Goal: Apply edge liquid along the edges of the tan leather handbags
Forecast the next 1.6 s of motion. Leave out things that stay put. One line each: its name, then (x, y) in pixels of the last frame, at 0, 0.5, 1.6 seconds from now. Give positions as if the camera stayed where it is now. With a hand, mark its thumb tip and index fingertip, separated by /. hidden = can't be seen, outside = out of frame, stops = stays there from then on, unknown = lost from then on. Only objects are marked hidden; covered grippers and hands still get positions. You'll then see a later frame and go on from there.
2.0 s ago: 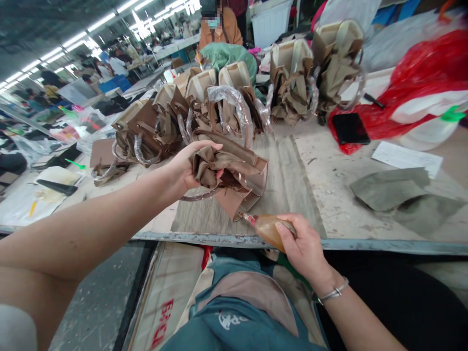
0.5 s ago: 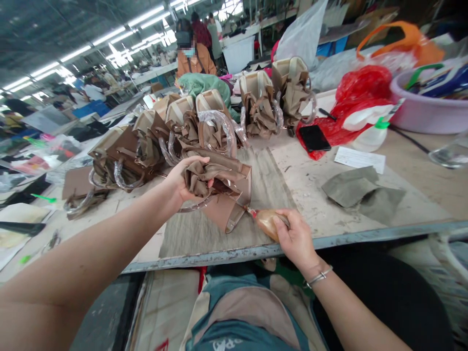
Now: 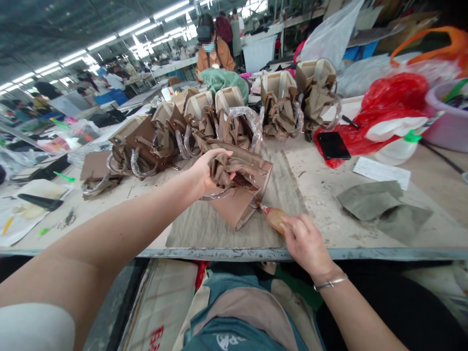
amber squeeze bottle with red nozzle: (278, 219) (283, 212) (287, 208)
right hand: (285, 226)/(281, 220) (289, 223)/(284, 218) (296, 218)/(290, 210)

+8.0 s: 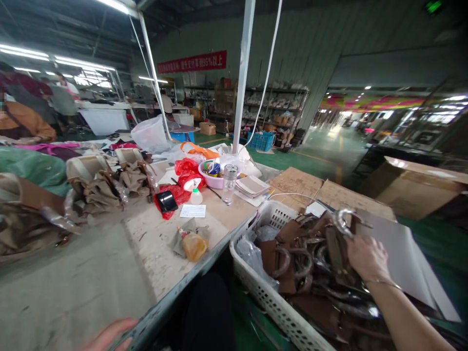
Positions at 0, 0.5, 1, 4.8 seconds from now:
tan leather handbag: (340, 249) (258, 279) outside hidden

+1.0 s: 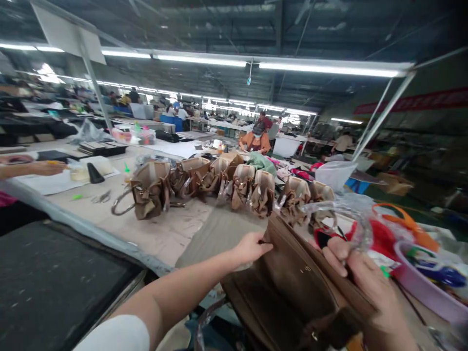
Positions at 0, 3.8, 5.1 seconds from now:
tan leather handbag: (296, 288) hidden (271, 268)
left hand: (278, 248)/(273, 248) (279, 264)/(282, 287) unknown

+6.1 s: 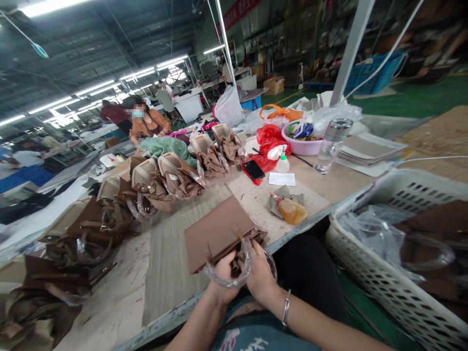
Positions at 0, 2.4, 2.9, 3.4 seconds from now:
amber squeeze bottle with red nozzle: (290, 210) (287, 213) (295, 212) (337, 235)
tan leather handbag: (221, 236) hidden hidden (184, 251)
grey-green cloth rag: (282, 202) (282, 202) (269, 206) (295, 218)
right hand: (245, 258)/(239, 240) (285, 216)/(295, 209) (306, 206)/(300, 203) (349, 232)/(344, 227)

